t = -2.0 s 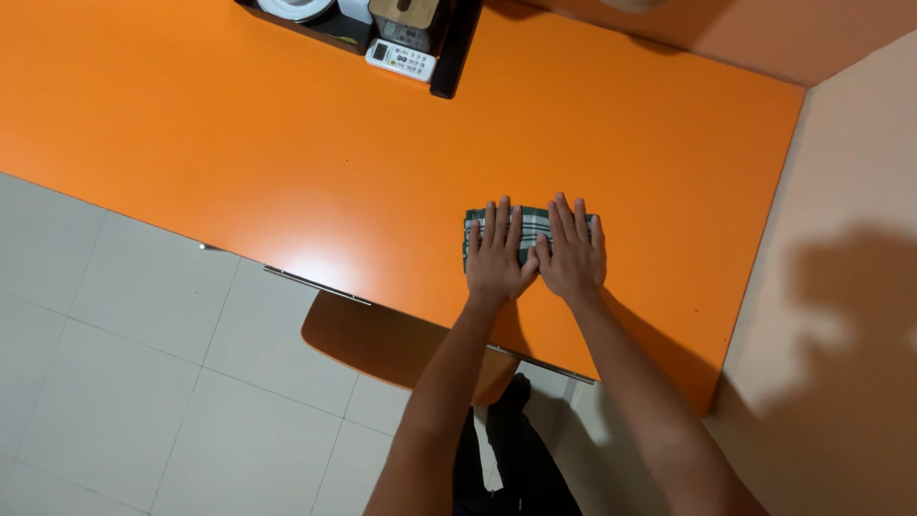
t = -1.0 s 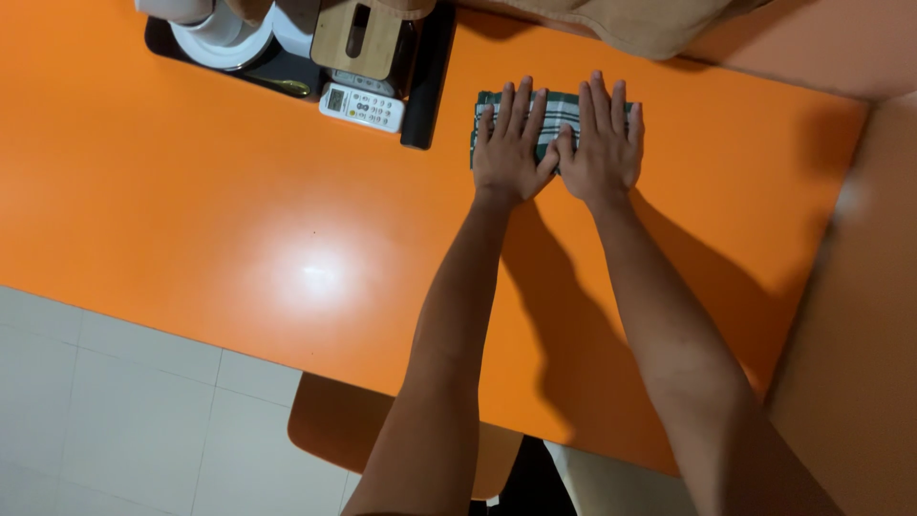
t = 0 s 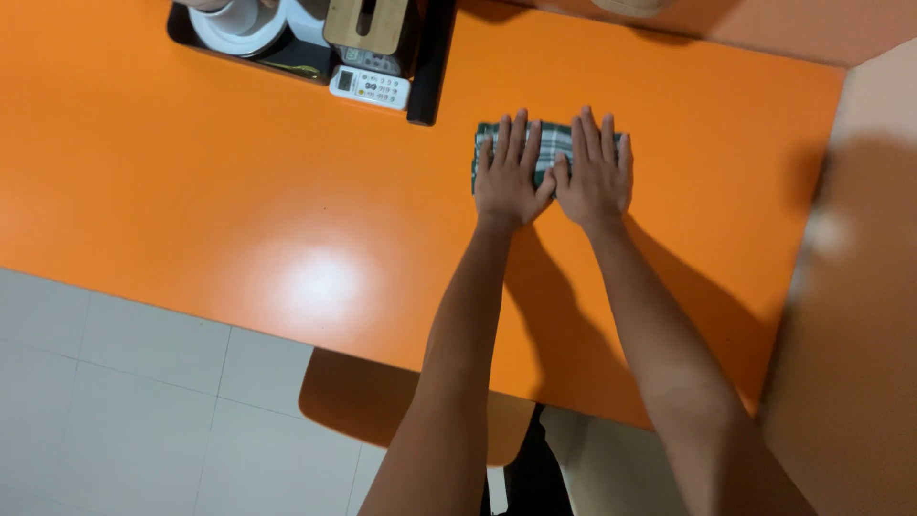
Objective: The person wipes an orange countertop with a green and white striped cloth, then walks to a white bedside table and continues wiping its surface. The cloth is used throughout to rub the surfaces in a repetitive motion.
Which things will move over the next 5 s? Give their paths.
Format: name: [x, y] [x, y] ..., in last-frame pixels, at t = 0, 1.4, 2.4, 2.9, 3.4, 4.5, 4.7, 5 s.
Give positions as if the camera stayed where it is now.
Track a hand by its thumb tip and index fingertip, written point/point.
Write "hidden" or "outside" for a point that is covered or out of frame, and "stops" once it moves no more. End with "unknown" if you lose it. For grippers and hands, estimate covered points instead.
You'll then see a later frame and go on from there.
green and white striped cloth: [552, 156] [377, 189] [218, 90] [221, 112] [268, 180] [456, 245] [503, 280] [535, 321]
left hand: [551, 168]/[532, 120] [384, 202]/[343, 168] [226, 105]/[176, 75] [228, 126]/[179, 98] [271, 189]/[231, 166] [458, 254]/[432, 213] [507, 292]/[484, 246] [537, 334]/[520, 286]
right hand: [558, 155]/[579, 115] [384, 184]/[381, 135] [223, 85]/[206, 32] [223, 106]/[209, 56] [271, 171]/[264, 130] [468, 238]/[479, 201] [514, 278]/[531, 242] [543, 319]/[562, 283]

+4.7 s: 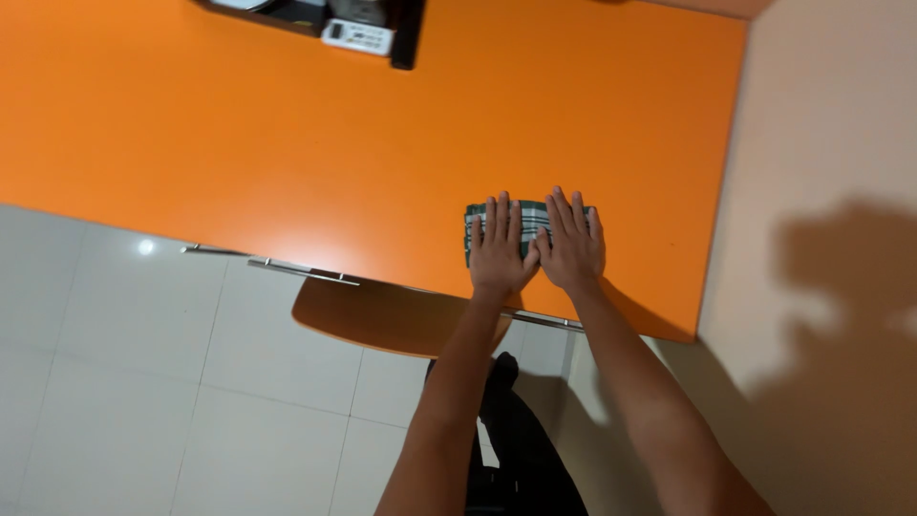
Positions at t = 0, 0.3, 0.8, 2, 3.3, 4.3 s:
green and white striped cloth: [530, 231] [561, 268] [566, 286] [545, 239] [494, 114] [367, 155]
left hand: [536, 239]/[512, 201] [565, 277]/[545, 237] [551, 309]/[546, 268] [516, 269]/[526, 237] [476, 124]/[479, 110] [335, 166]/[339, 143]
right hand: [540, 229]/[552, 197] [569, 265]/[582, 231] [570, 308]/[586, 268] [550, 264]/[549, 238] [508, 138]/[506, 85] [386, 140]/[356, 119]

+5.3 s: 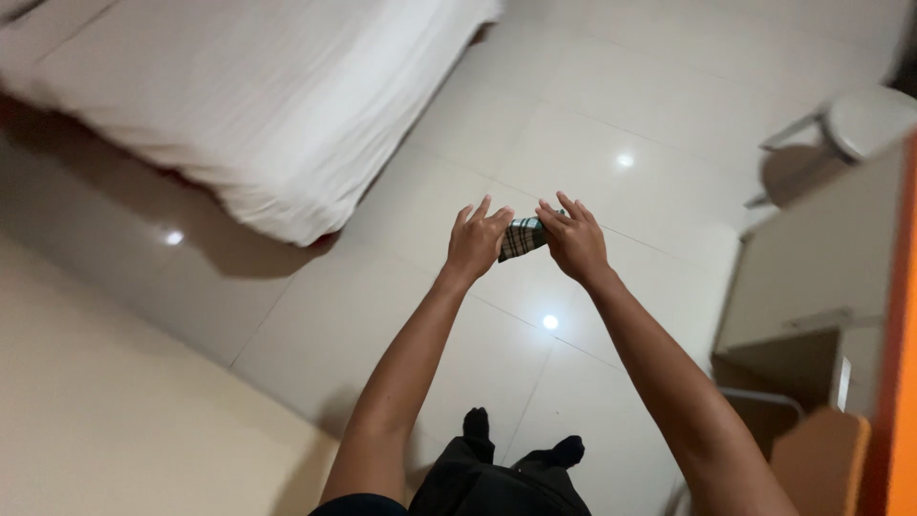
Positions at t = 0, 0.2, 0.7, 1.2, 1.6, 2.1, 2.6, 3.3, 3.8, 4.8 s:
green and white striped cloth: [524, 236] [472, 228] [385, 213] [342, 182] [316, 178] [316, 190] [327, 209] [334, 235] [314, 236] [273, 182]
left hand: [500, 230]/[510, 213] [449, 224]/[454, 207] [361, 215]/[355, 201] [338, 194]/[318, 179] [348, 195]/[300, 169] [325, 196]/[285, 172] [321, 207]/[294, 191] [307, 226]/[298, 216] [281, 216]/[271, 205] [258, 176]/[239, 160]
right hand: [546, 227]/[537, 208] [492, 215]/[480, 198] [396, 190]/[379, 180] [345, 167]/[331, 154] [321, 171]/[302, 154] [311, 185]/[290, 168] [315, 199]/[297, 185] [329, 240]/[308, 209] [325, 216]/[299, 202] [267, 164]/[235, 143]

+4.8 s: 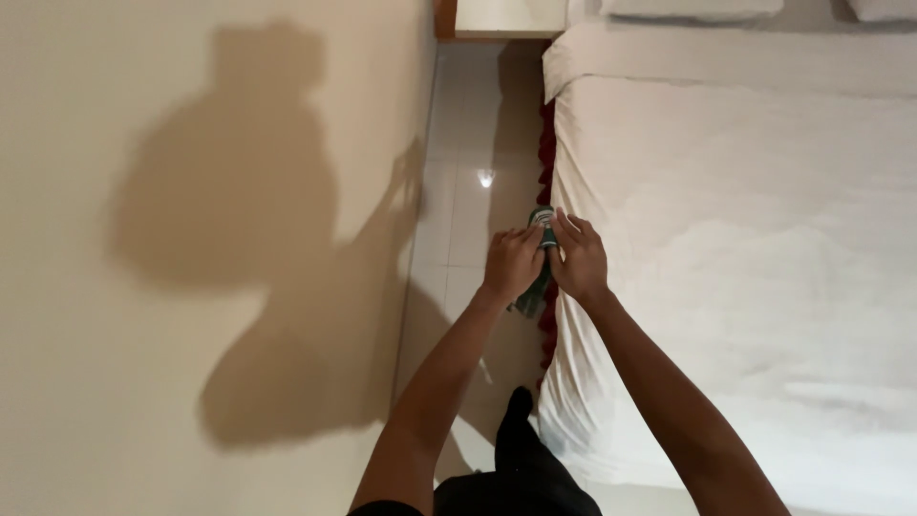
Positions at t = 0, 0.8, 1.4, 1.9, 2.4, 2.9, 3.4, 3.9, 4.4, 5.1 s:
green and white striped cloth: [542, 261] [528, 220] [546, 176] [550, 191] [551, 164] [548, 200] [527, 157] [512, 146] [513, 127] [486, 139]
left hand: [539, 247]/[541, 225] [526, 196]/[539, 179] [543, 174]/[554, 160] [551, 185]/[554, 151] [545, 153]/[550, 141] [543, 181]/[543, 174] [521, 145]/[518, 139] [511, 129]/[515, 110] [503, 119]/[514, 112] [452, 131]/[460, 117]
right hand: [554, 246]/[553, 214] [547, 204]/[546, 184] [562, 176]/[562, 161] [568, 169]/[563, 160] [562, 167]/[565, 151] [561, 177]/[560, 168] [554, 154]/[549, 136] [526, 128]/[519, 109] [513, 134]/[513, 112] [506, 139]/[502, 129]

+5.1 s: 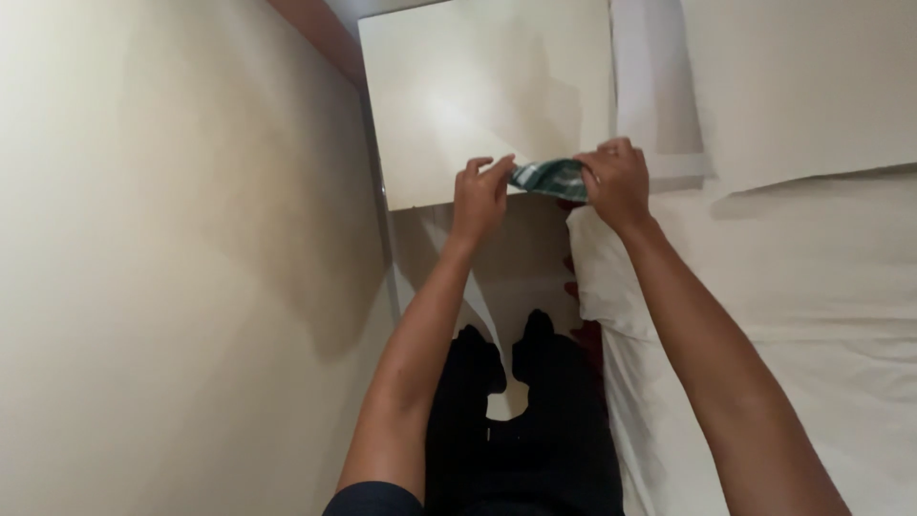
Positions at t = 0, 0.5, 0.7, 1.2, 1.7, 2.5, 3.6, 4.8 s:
green and white striped cloth: [553, 178] [548, 150] [548, 141] [550, 54] [554, 40] [553, 9] outside outside
left hand: [505, 175]/[513, 155] [478, 177]/[488, 158] [521, 160]/[519, 128] [530, 68]/[521, 32] [533, 52]/[527, 16] [537, 23]/outside outside outside
right hand: [582, 170]/[575, 159] [547, 197]/[550, 187] [550, 148]/[555, 123] [546, 52]/[561, 17] [554, 40]/[573, 2] [556, 7]/outside outside outside

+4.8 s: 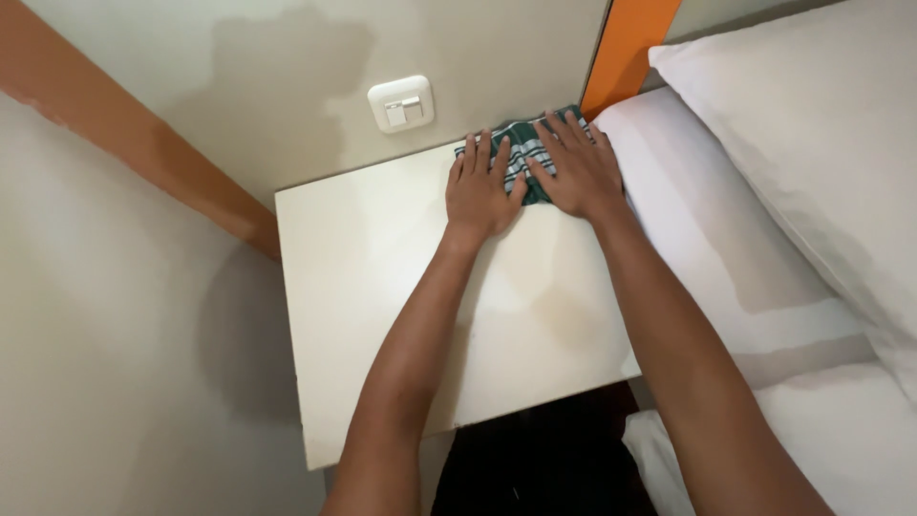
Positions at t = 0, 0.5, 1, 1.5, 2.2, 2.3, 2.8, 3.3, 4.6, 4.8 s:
green and white striped cloth: [527, 156] [524, 181] [517, 224] [493, 301] [421, 418] [419, 397] [380, 290] [375, 285] [453, 460] [451, 464]
left hand: [523, 175]/[505, 138] [520, 197]/[501, 162] [499, 245]/[481, 205] [472, 319]/[454, 272] [404, 451]/[372, 398] [399, 429]/[367, 377] [359, 308]/[332, 269] [355, 304]/[325, 267] [439, 489]/[402, 433] [434, 495]/[398, 438]
right hand: [531, 162]/[540, 122] [530, 181]/[542, 144] [514, 225]/[528, 182] [488, 313]/[504, 258] [421, 428]/[425, 355] [418, 406]/[422, 336] [368, 298]/[381, 244] [365, 291]/[376, 239] [453, 473]/[462, 401] [450, 474]/[461, 401]

